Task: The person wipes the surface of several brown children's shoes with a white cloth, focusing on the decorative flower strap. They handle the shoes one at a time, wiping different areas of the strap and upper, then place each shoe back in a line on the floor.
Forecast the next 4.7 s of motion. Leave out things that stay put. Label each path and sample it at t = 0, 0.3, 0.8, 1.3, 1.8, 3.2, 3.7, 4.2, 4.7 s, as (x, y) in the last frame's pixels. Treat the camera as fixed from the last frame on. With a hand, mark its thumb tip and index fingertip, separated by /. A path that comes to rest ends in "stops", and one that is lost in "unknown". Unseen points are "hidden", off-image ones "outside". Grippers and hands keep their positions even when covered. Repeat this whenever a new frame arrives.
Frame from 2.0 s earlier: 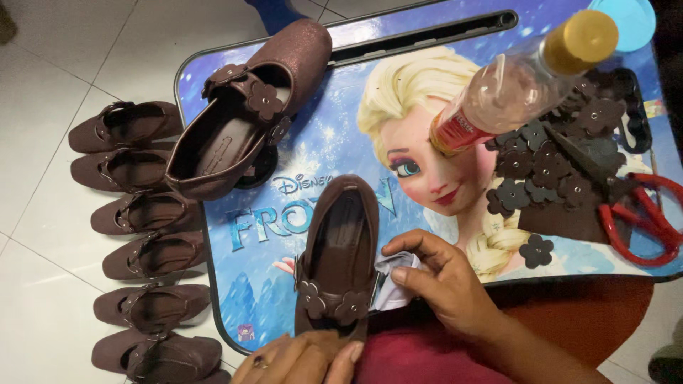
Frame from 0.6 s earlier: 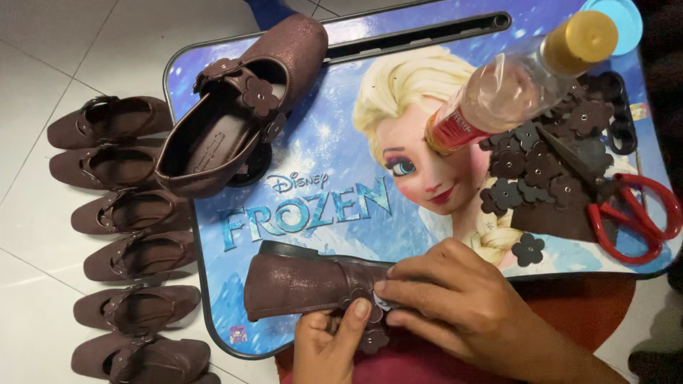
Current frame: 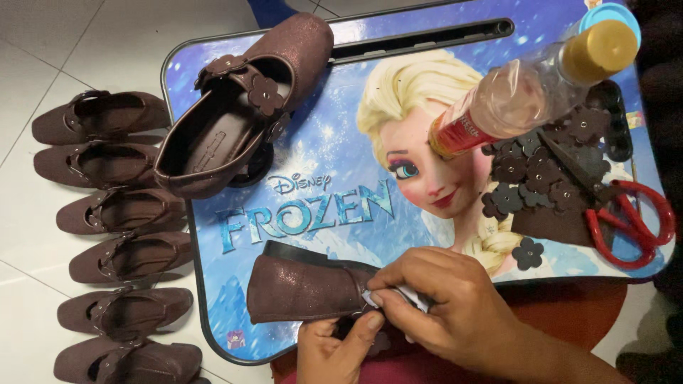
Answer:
brown shoe with flower strap: (331, 290) (338, 287) (337, 283) (360, 287) (363, 289) (358, 289) stops
small white cloth: (397, 298) (412, 309) (405, 310) (418, 291) (421, 293) (395, 300) (394, 299) (402, 293) (385, 310)
left hand: (378, 318)/(378, 295) (378, 318)/(378, 301) (373, 310)/(375, 296) (371, 307)/(285, 265) (374, 302)/(279, 265) (364, 300)/(281, 267) (361, 293)/(311, 260) (361, 293)/(298, 255) (365, 290)/(317, 253)
right hand: (384, 299)/(383, 288) (401, 309)/(402, 300) (405, 317)/(402, 304) (408, 288)/(412, 275) (407, 299)/(409, 276) (414, 309)/(404, 294) (407, 309)/(401, 297) (413, 305)/(407, 289) (401, 329)/(391, 308)

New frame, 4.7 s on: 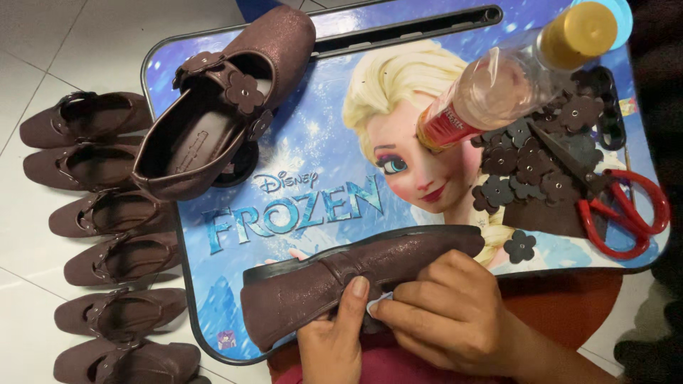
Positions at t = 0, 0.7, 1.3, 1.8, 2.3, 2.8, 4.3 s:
brown shoe with flower strap: (350, 282) (351, 282) (353, 279) (352, 282) (350, 241) (343, 228) (378, 246)
small white cloth: (378, 306) (395, 295) (392, 295) (387, 288) (402, 258) (406, 230) (377, 285)
left hand: (359, 286)/(312, 250) (354, 283)/(295, 253) (355, 283)/(313, 256) (355, 291)/(287, 258) (389, 326)/(388, 276) (315, 242)/(282, 191) (365, 294)/(355, 261)
right hand: (394, 325)/(383, 304) (406, 306)/(397, 289) (405, 306)/(395, 288) (396, 303)/(388, 285) (423, 269)/(418, 256) (412, 233)/(409, 222) (389, 303)/(384, 283)

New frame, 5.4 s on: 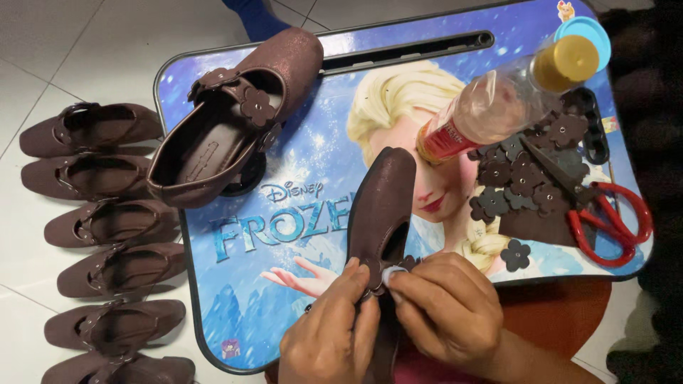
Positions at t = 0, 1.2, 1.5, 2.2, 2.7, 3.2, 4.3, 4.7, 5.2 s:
brown shoe with flower strap: (379, 256) (377, 260) (368, 260) (339, 249) (314, 248) (291, 248) (313, 261) (320, 275) (327, 280)
small white cloth: (393, 276) (427, 282) (417, 267) (383, 265) (557, 89) (537, 76) (545, 95) (444, 263) (363, 296)
clear plastic bottle with gold cap: (499, 103) (499, 103) (499, 103) (499, 103) (499, 103) (493, 109) (482, 120) (488, 122) (488, 122)
left hand: (368, 298)/(355, 272) (371, 299)/(354, 272) (352, 288)/(338, 265) (351, 311)/(333, 283) (305, 316)/(296, 285) (294, 314)/(279, 281) (316, 288)/(323, 267) (329, 306)/(330, 290) (345, 314)/(324, 273)
right hand: (396, 289)/(397, 272) (437, 283)/(434, 273) (427, 267)/(425, 257) (395, 275)/(388, 263) (567, 111)/(581, 91) (513, 104)/(538, 72) (514, 117)/(551, 91) (458, 274)/(448, 251) (379, 301)/(370, 286)

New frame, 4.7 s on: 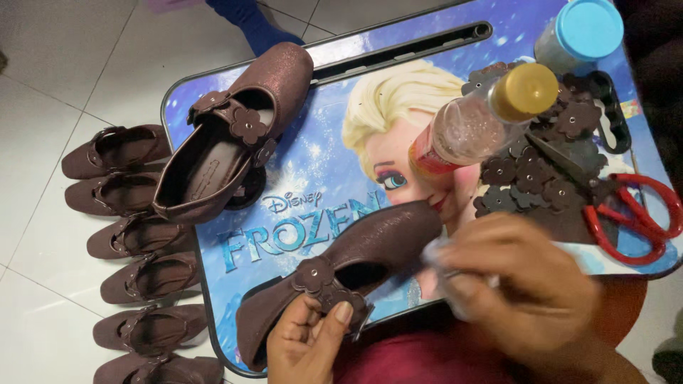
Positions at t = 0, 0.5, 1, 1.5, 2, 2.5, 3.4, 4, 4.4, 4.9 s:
brown shoe with flower strap: (333, 277) (340, 282) (340, 283) (340, 284) (339, 279) (339, 277) (345, 277) (352, 298) stops
small white cloth: (445, 267) (371, 299) (374, 301) (368, 294) (393, 295) (386, 277) (399, 289) (421, 317) (405, 316) (404, 316)
left hand: (343, 308)/(343, 292) (358, 316)/(338, 275) (356, 319)/(329, 274) (354, 319)/(330, 274) (347, 307)/(340, 275) (347, 298)/(341, 269) (378, 315)/(356, 272) (373, 327)/(364, 305) (368, 301)/(360, 315) (347, 311)/(353, 317)
right hand: (460, 277)/(448, 254) (386, 304)/(376, 289) (387, 311)/(374, 293) (382, 311)/(375, 291) (402, 310)/(397, 292) (395, 297)/(390, 279) (416, 285)/(410, 271) (421, 326)/(415, 312) (396, 323)/(394, 314) (395, 323)/(390, 313)

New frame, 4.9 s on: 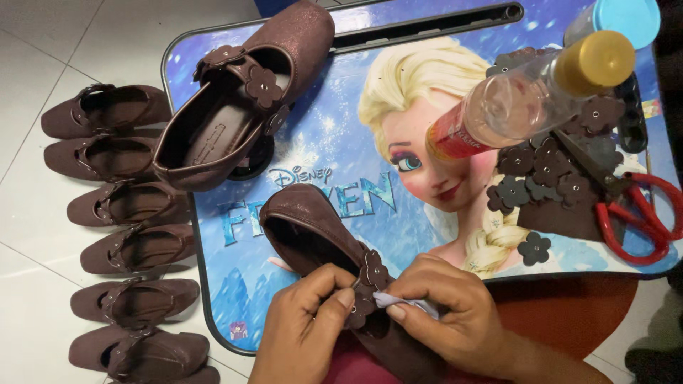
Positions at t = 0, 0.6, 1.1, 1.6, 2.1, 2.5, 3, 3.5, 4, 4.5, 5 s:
brown shoe with flower strap: (347, 279) (352, 276) (354, 274) (354, 275) (357, 273) (335, 270) (357, 277) (356, 262) (357, 271) stops
small white cloth: (403, 303) (388, 294) (384, 293) (385, 294) (391, 295) (422, 288) (402, 290) (388, 278) (403, 285) (395, 290) (382, 287)
left hand: (345, 294)/(350, 301) (369, 316)/(368, 297) (369, 315)/(370, 297) (369, 311)/(373, 294) (367, 307)/(374, 296) (361, 293)/(340, 272) (353, 284)/(343, 269) (380, 310)/(351, 314) (368, 308)/(355, 300) (368, 312)/(361, 304) (369, 312)/(368, 299)
right hand: (393, 309)/(390, 299) (394, 301)/(390, 285) (396, 303)/(389, 287) (399, 309)/(386, 290) (402, 310)/(393, 293) (433, 298)/(426, 290) (410, 300)/(400, 289) (393, 286)/(383, 274) (406, 292)/(398, 280) (395, 293)/(385, 286) (395, 298)/(385, 280)

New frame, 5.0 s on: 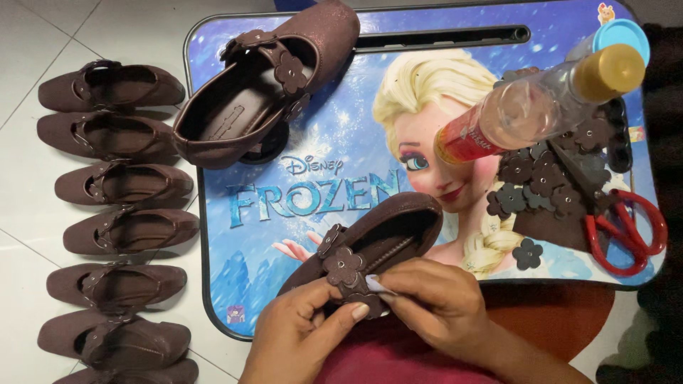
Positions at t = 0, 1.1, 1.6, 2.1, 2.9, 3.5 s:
brown shoe with flower strap: (354, 269) (355, 267) (352, 265) (361, 278) (370, 285) (362, 283)
small white cloth: (378, 285) (383, 296) (386, 301) (436, 285) (406, 301) (394, 297)
left hand: (362, 309)/(361, 297) (359, 304)/(353, 303) (352, 296)/(358, 294) (397, 332)/(378, 321) (401, 345)/(367, 319) (385, 322)/(358, 319)
right hand: (390, 297)/(381, 278) (392, 310)/(385, 293) (403, 311)/(393, 296) (443, 281)/(436, 269) (415, 312)/(402, 300) (416, 317)/(407, 298)

